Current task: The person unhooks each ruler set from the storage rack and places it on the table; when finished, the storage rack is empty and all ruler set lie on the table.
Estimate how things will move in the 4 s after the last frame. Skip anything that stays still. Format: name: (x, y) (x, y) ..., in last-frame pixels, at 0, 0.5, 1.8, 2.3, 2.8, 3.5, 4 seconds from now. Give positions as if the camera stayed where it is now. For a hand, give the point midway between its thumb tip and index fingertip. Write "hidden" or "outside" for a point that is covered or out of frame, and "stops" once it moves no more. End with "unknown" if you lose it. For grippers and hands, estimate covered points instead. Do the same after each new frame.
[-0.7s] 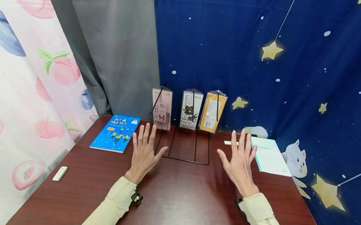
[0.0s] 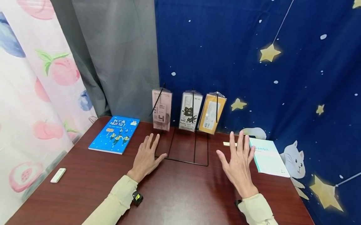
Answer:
yellow ruler set: (212, 114) (212, 114) (211, 116) (210, 120) (210, 129) (210, 138) (211, 146)
right hand: (222, 143) (218, 136) (215, 117) (215, 121) (216, 128) (216, 139) (218, 146)

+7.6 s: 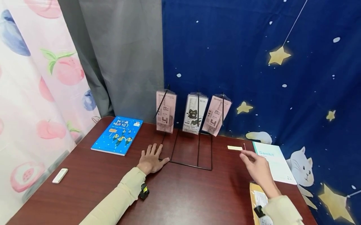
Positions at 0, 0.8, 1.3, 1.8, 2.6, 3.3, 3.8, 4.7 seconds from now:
pink ruler set: (217, 116) (216, 115) (216, 116) (214, 120) (215, 129) (214, 140) (214, 147) (216, 157)
right hand: (239, 154) (222, 118) (219, 119) (219, 121) (221, 130) (220, 141) (220, 147) (223, 157)

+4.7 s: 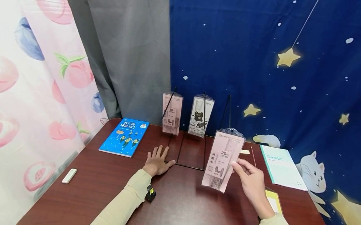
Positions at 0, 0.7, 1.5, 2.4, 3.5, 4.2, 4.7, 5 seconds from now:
pink ruler set: (223, 161) (235, 185) (246, 201) (245, 206) (236, 202) stops
right hand: (230, 161) (243, 180) (253, 203) (253, 210) (233, 160) (211, 123) (206, 117) (205, 116)

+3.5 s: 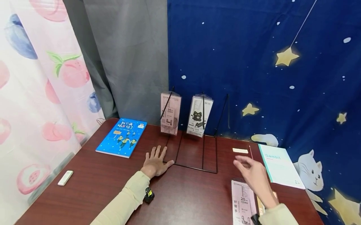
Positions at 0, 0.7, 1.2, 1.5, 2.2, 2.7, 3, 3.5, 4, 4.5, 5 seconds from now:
white ruler set with black cats: (199, 116) (199, 116) (199, 116) (198, 116) (199, 124) (201, 134) (202, 142) (202, 156) (207, 175) (218, 195) (220, 206)
right hand: (232, 160) (210, 122) (205, 117) (204, 115) (205, 119) (206, 127) (208, 135) (209, 150) (216, 166) (225, 186) (226, 197)

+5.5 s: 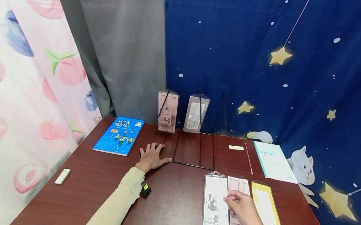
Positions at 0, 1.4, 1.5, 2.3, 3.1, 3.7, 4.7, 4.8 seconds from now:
translucent lavender ruler set: (196, 114) (196, 114) (196, 114) (196, 114) (194, 120) (195, 127) (195, 139) (195, 139)
right hand: (221, 198) (219, 161) (217, 155) (203, 117) (200, 119) (201, 126) (202, 137) (202, 139)

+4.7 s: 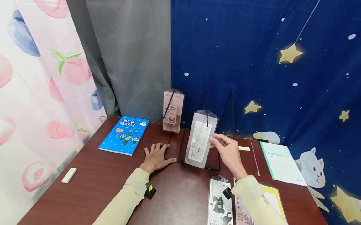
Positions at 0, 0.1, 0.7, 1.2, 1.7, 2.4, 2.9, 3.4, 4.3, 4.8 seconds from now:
translucent lavender ruler set: (201, 139) (201, 140) (201, 146) (200, 152) (200, 160) (198, 188) (195, 198) (193, 201) stops
right hand: (208, 138) (208, 139) (208, 145) (208, 151) (209, 161) (205, 184) (203, 192) (201, 196) (214, 172) (212, 159)

